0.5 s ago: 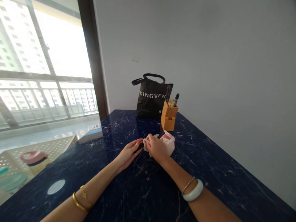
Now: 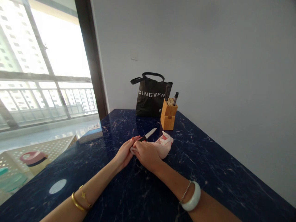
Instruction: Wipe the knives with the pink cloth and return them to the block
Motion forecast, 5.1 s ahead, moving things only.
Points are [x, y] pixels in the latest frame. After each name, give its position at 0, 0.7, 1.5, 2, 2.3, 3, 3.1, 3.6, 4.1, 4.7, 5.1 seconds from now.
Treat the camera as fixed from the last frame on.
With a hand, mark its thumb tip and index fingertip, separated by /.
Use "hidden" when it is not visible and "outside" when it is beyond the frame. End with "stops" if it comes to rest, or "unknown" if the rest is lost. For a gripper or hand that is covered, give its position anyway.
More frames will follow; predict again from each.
small black-handled knife: [145, 137] [141, 144] [139, 146] [141, 144] [146, 141] [135, 129] [135, 129] [145, 132] [164, 119] [190, 95] [188, 90]
pink patterned cloth: [163, 146] [166, 145] [166, 145] [166, 145] [164, 145] [161, 147] [160, 147] [153, 151] stops
left hand: [136, 139]/[140, 137] [142, 148]/[142, 137] [139, 155]/[140, 147] [140, 145]/[143, 148] [138, 141]/[139, 148] [134, 137]/[135, 140] [134, 137]/[135, 138] [137, 137]/[140, 137] [134, 135]/[142, 136] [139, 141]/[142, 142] [140, 141]/[144, 143]
right hand: [134, 149]/[136, 149] [145, 141]/[146, 141] [144, 144]/[145, 143] [145, 141]/[145, 141] [138, 147]/[139, 147] [134, 155]/[136, 152] [130, 160]/[135, 153] [143, 138]/[140, 132] [166, 113]/[165, 111] [187, 89]/[191, 92] [189, 82]/[190, 87]

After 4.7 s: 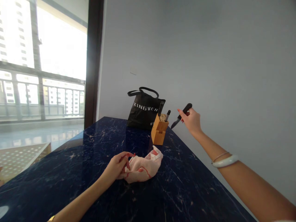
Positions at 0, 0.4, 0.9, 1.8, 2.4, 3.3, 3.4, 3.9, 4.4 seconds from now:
small black-handled knife: [181, 116] [180, 111] [171, 113] [184, 116] stops
pink patterned cloth: [144, 167] [144, 167] [144, 167] [144, 167] [144, 167] [143, 167] [143, 167] [152, 143] [151, 124]
wooden knife block: [160, 130] [160, 130] [160, 130] [160, 129] [170, 131] stops
left hand: [129, 155]/[133, 156] [131, 156]/[135, 158] [132, 156]/[134, 159] [133, 159]/[135, 161] [132, 161]/[134, 162] [129, 158]/[133, 159] [128, 159]/[132, 160] [126, 159]/[131, 159] [125, 161]/[131, 161]
right hand: [179, 110]/[182, 113] [181, 104]/[181, 108] [170, 107]/[170, 114] [154, 135]/[166, 131] [165, 137]/[174, 134] [159, 156]/[161, 157] [159, 155]/[160, 156] [162, 129]/[163, 129] [160, 107]/[161, 106]

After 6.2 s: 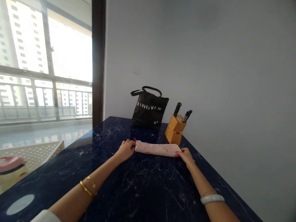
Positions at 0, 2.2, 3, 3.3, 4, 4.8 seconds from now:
pink patterned cloth: [157, 149] [153, 147] [154, 149] [167, 149] [178, 147] [177, 148]
right hand: [177, 152]/[180, 150] [157, 134]/[156, 129] [163, 150]/[166, 148] [176, 149]/[176, 148] [185, 148]/[186, 148] [156, 155]/[154, 146]

